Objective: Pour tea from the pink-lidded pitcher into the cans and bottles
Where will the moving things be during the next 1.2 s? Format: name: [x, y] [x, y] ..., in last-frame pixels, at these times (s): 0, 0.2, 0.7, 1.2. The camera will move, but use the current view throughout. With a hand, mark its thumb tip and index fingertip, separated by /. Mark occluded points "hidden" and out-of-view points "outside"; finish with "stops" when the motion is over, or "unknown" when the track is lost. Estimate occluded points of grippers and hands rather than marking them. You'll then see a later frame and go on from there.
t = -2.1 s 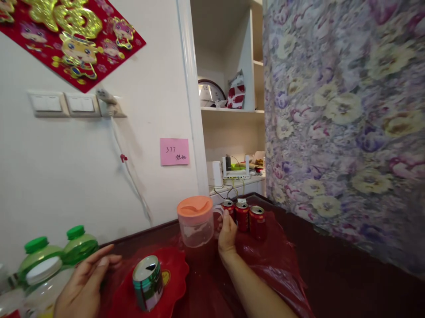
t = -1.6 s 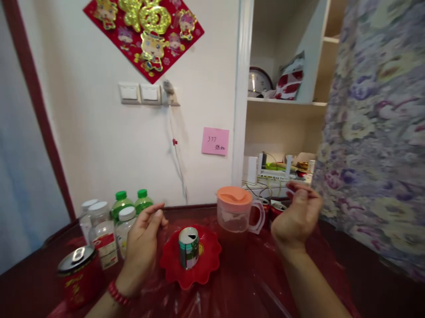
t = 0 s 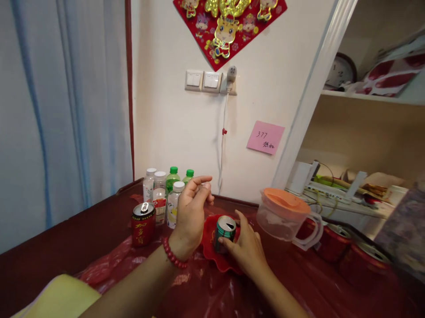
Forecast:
green can: [225, 233] [225, 233] [227, 231] [231, 224]
right hand: [224, 237]/[235, 211] [224, 237]/[234, 211] [226, 236]/[235, 211] [228, 231]/[240, 197]

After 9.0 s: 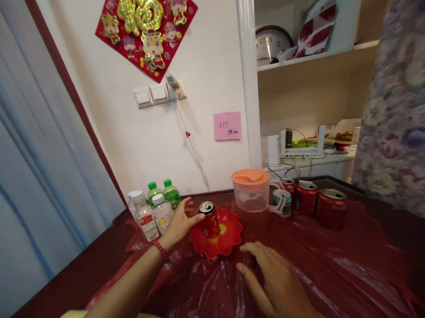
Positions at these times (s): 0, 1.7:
left hand: [205, 213]/[193, 198] [120, 177]/[115, 172]
right hand: [246, 260]/[240, 252] [274, 178]/[275, 189]

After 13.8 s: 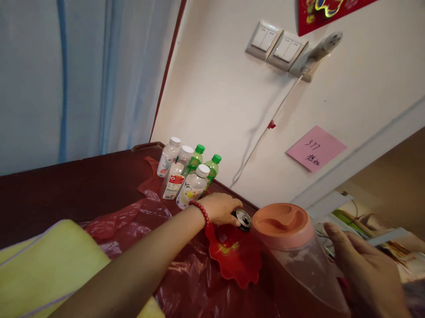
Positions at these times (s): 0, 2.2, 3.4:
left hand: [239, 225]/[239, 214] [238, 224]/[239, 211] [236, 223]/[239, 205]

